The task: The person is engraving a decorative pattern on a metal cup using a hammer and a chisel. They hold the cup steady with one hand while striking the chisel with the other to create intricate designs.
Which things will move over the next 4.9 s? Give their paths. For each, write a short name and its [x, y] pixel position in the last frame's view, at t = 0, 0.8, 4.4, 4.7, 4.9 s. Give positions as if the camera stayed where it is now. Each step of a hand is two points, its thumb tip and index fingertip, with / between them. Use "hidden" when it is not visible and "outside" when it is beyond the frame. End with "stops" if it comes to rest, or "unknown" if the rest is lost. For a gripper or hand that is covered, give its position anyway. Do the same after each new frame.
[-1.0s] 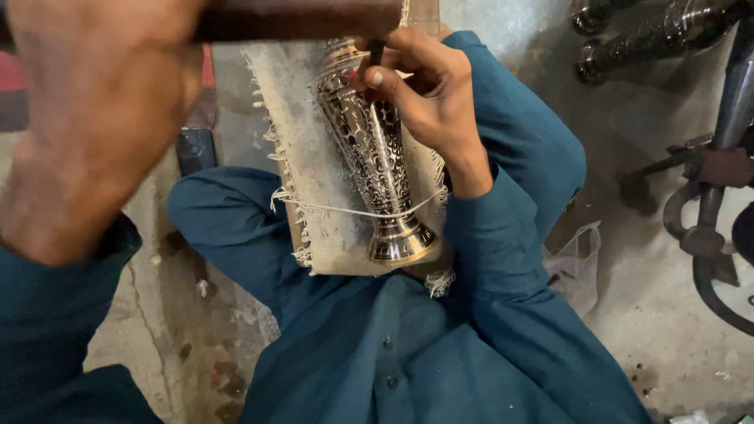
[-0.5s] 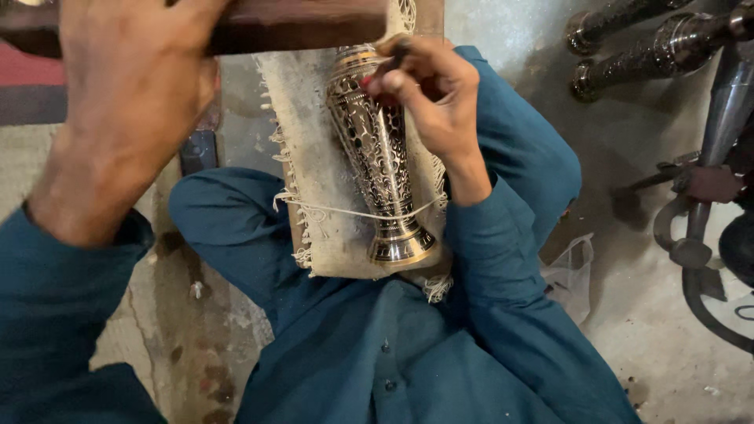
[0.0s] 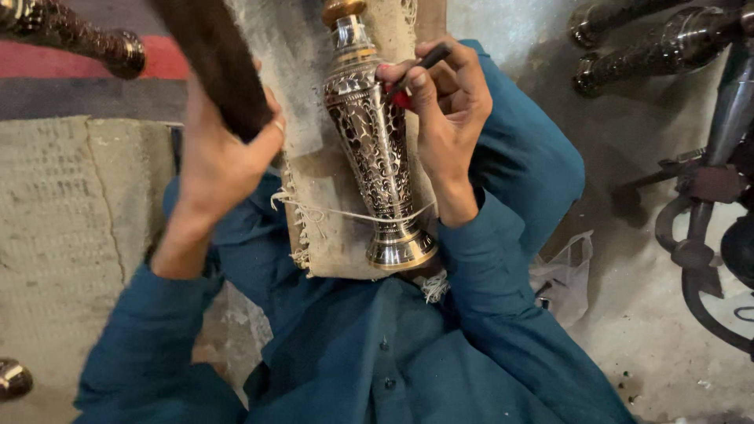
dark wooden mallet stick: [216, 65] [343, 23] hidden outside [258, 82]
small metal chisel: [417, 69] [449, 69] [436, 63] [475, 47] [454, 79]
left hand: [280, 121]/[245, 69] [288, 60]/[279, 21] unknown
right hand: [417, 71]/[423, 49] [440, 71]/[451, 52] [429, 71]/[435, 47] [481, 43]/[475, 37] [428, 82]/[439, 72]

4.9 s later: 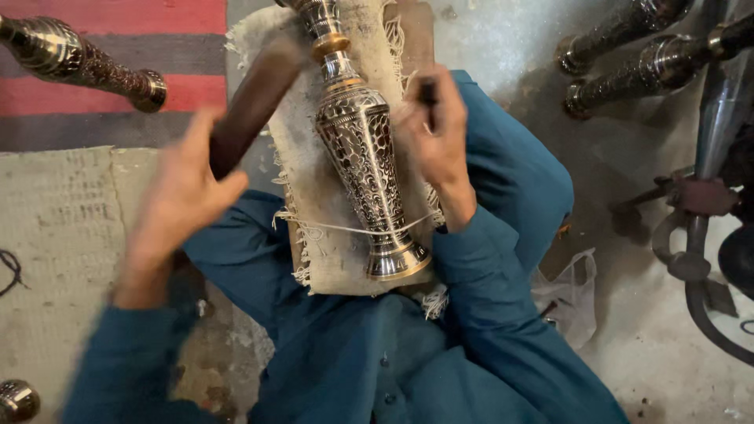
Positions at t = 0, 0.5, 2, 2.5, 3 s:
dark wooden mallet stick: [251, 108] [260, 209] [222, 165] [183, 95] [187, 94]
small metal chisel: [428, 100] [428, 112] [308, 83] [315, 85] [316, 86]
left hand: [242, 170]/[227, 119] [250, 230]/[239, 182] [241, 220]/[224, 185] [170, 135]/[129, 69] [173, 131]/[152, 80]
right hand: [403, 103]/[414, 94] [417, 112]/[428, 108] [307, 100]/[301, 75] [313, 104]/[307, 67] [313, 105]/[305, 69]

